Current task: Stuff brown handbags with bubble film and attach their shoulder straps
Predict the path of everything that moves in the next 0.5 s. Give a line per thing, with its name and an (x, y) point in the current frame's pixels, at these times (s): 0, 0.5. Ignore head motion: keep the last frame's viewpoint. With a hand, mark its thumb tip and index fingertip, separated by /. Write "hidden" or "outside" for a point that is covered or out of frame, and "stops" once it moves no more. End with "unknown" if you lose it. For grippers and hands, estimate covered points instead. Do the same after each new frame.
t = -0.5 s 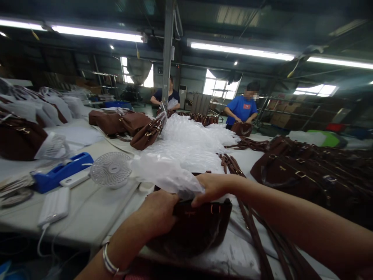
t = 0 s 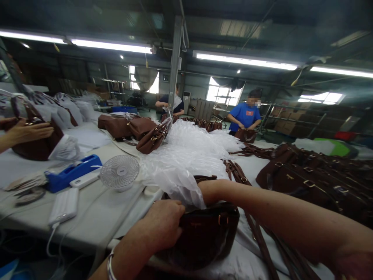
clear bubble film sheet: (178, 184) (188, 194)
left hand: (178, 228)/(182, 223) (177, 236)/(181, 226)
right hand: (193, 209)/(193, 205) (206, 220)/(202, 214)

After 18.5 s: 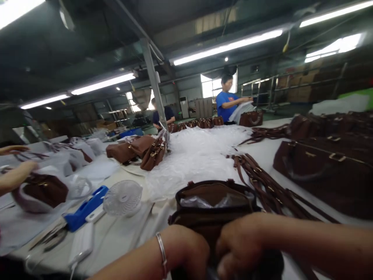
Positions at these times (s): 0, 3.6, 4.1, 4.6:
brown leather handbag: (216, 222) (222, 226) (223, 239) (238, 239)
clear bubble film sheet: hidden (245, 252) (235, 275) (228, 258)
left hand: outside outside/(205, 270) outside (251, 223)/(249, 227)
right hand: (203, 240)/(202, 228) (266, 231)/(256, 236) (262, 231)/(254, 237) (273, 217)/(263, 208)

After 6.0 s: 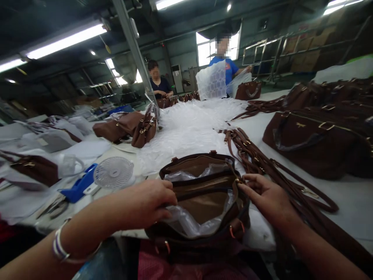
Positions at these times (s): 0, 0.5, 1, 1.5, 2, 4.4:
brown leather handbag: (201, 212) (212, 205) (221, 205) (223, 201) (220, 199) (182, 206)
clear bubble film sheet: (198, 224) (209, 223) (209, 223) (209, 223) hidden hidden
right hand: (238, 185)/(240, 179) (244, 180)/(242, 177) (237, 177)/(235, 172) (242, 175)/(239, 172) (241, 168)/(238, 171) (233, 185)/(225, 187)

